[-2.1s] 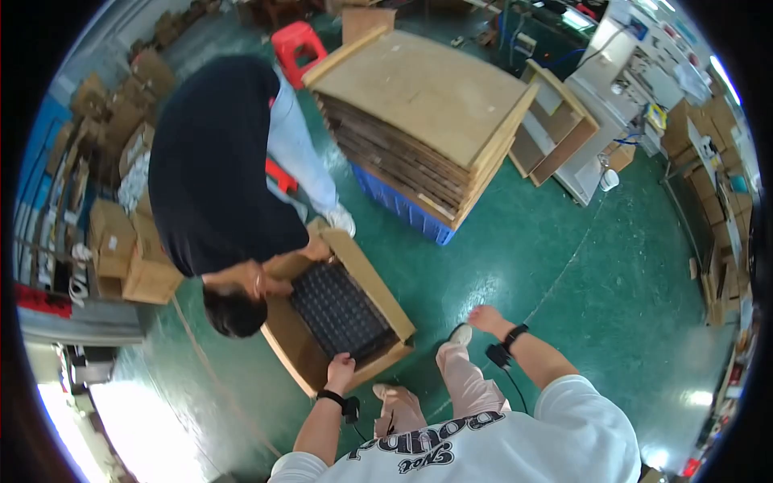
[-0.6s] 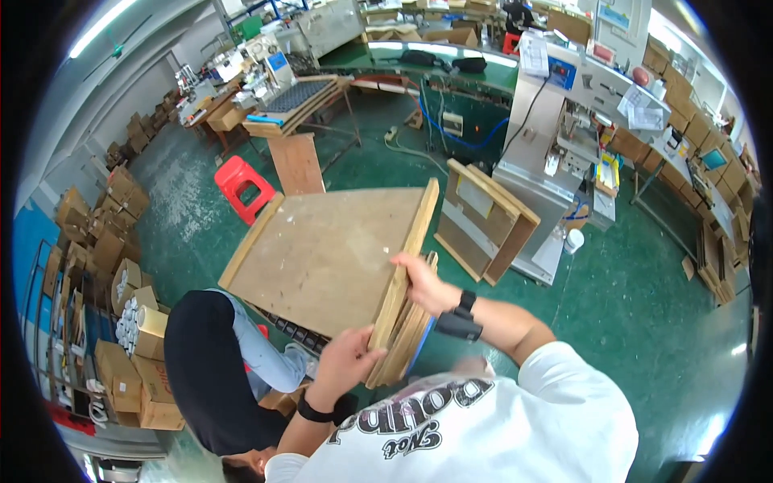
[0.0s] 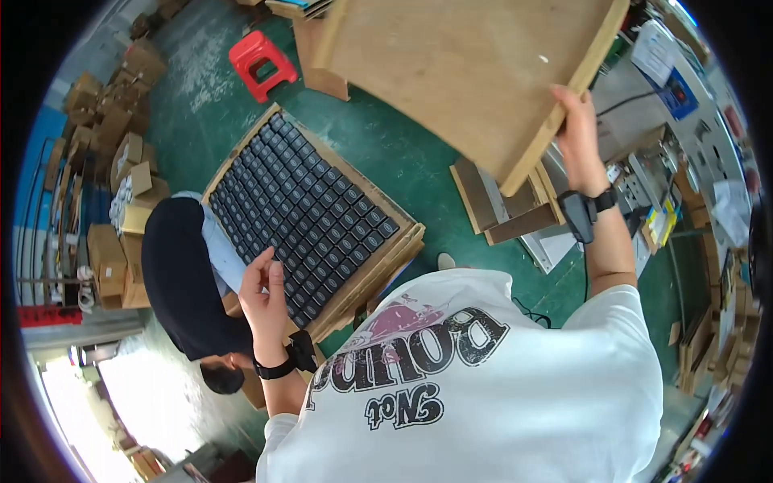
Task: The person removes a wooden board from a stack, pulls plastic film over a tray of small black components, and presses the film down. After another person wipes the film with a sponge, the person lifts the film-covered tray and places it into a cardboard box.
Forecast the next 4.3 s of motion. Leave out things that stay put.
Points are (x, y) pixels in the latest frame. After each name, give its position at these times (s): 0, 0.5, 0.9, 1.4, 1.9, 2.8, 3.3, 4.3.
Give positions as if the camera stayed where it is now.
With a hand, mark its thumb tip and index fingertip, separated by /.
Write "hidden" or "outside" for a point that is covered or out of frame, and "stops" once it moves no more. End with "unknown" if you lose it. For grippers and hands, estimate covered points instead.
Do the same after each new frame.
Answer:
wooden board with edge rails: (471, 66) (478, 139) (485, 181) (491, 187) (478, 196) stops
left hand: (275, 265)/(272, 253) (312, 272)/(303, 262) (325, 305)/(313, 301) (334, 329)/(325, 327) (326, 322)/(319, 318) (315, 320)/(309, 313) (294, 311)/(289, 311) (237, 284)/(245, 283)
right hand: (559, 85)/(557, 82) (511, 124)/(519, 117) (501, 166)/(509, 162) (514, 178)/(518, 168) (434, 184)/(430, 176) (398, 252)/(394, 241) (396, 212)/(397, 193) (433, 202)/(435, 186)

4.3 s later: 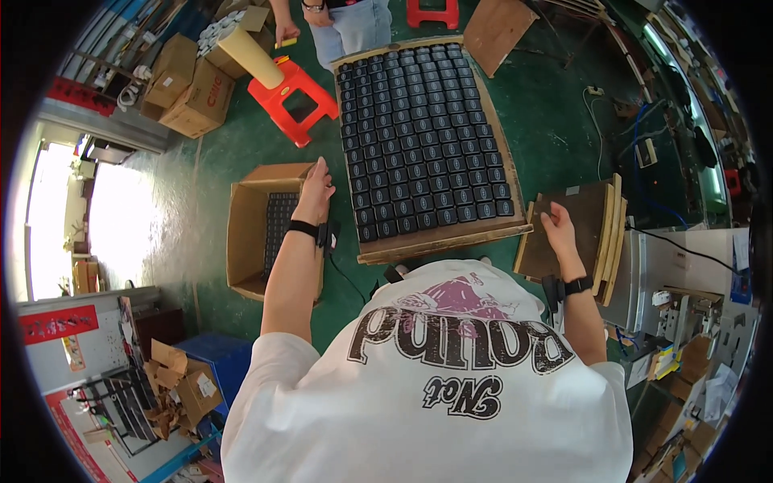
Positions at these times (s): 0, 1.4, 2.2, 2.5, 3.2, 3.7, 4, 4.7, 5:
clear plastic film sheet: hidden hidden hidden (401, 10) (407, 14) (420, 77) (430, 126) (427, 146) (424, 146)
left hand: (321, 159)/(323, 164) (318, 158)/(330, 164) (310, 102)/(289, 60) (313, 70)/(317, 28) (298, 57)/(296, 50) (311, 135)/(314, 127) (345, 214)/(348, 206) (363, 248)/(360, 243) (371, 254)/(364, 245)
right hand: (542, 215)/(550, 204) (550, 217)/(554, 210) (520, 55)/(518, 24) (517, 30)/(506, 3) outside (533, 104)/(534, 99) (536, 185)/(535, 181) (520, 219)/(521, 217) (519, 225)/(519, 221)

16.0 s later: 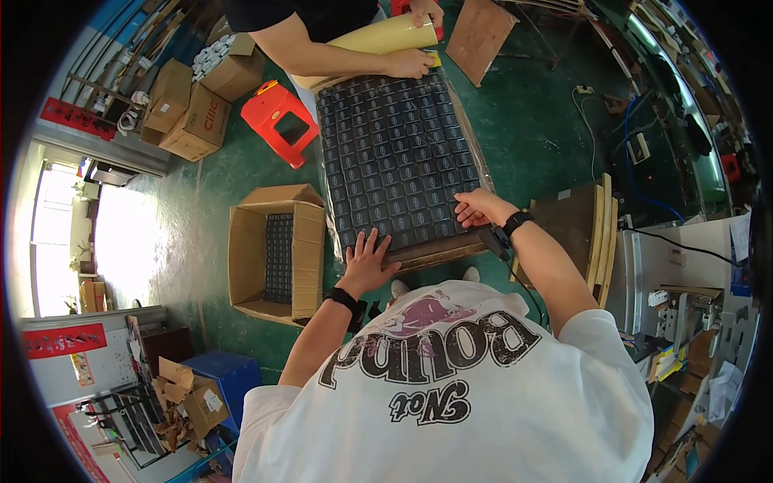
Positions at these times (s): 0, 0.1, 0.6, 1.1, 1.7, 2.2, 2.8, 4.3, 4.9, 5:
right hand: (457, 195)/(459, 212) (456, 195)/(459, 211) (458, 196)/(459, 212) (457, 196)/(458, 212) (457, 195)/(460, 212) (456, 196)/(459, 212) (464, 195)/(463, 208) (475, 200)/(476, 214) stops

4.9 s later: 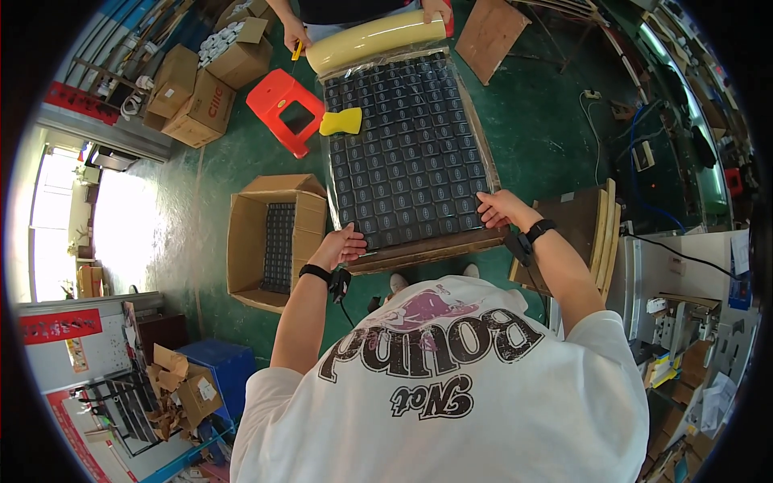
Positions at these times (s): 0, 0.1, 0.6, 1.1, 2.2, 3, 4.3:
left hand: (351, 224)/(361, 238) (351, 223)/(361, 237) (351, 223)/(361, 238) (351, 223)/(361, 237) (351, 224)/(361, 238) (351, 224)/(361, 237) (371, 219)/(380, 233)

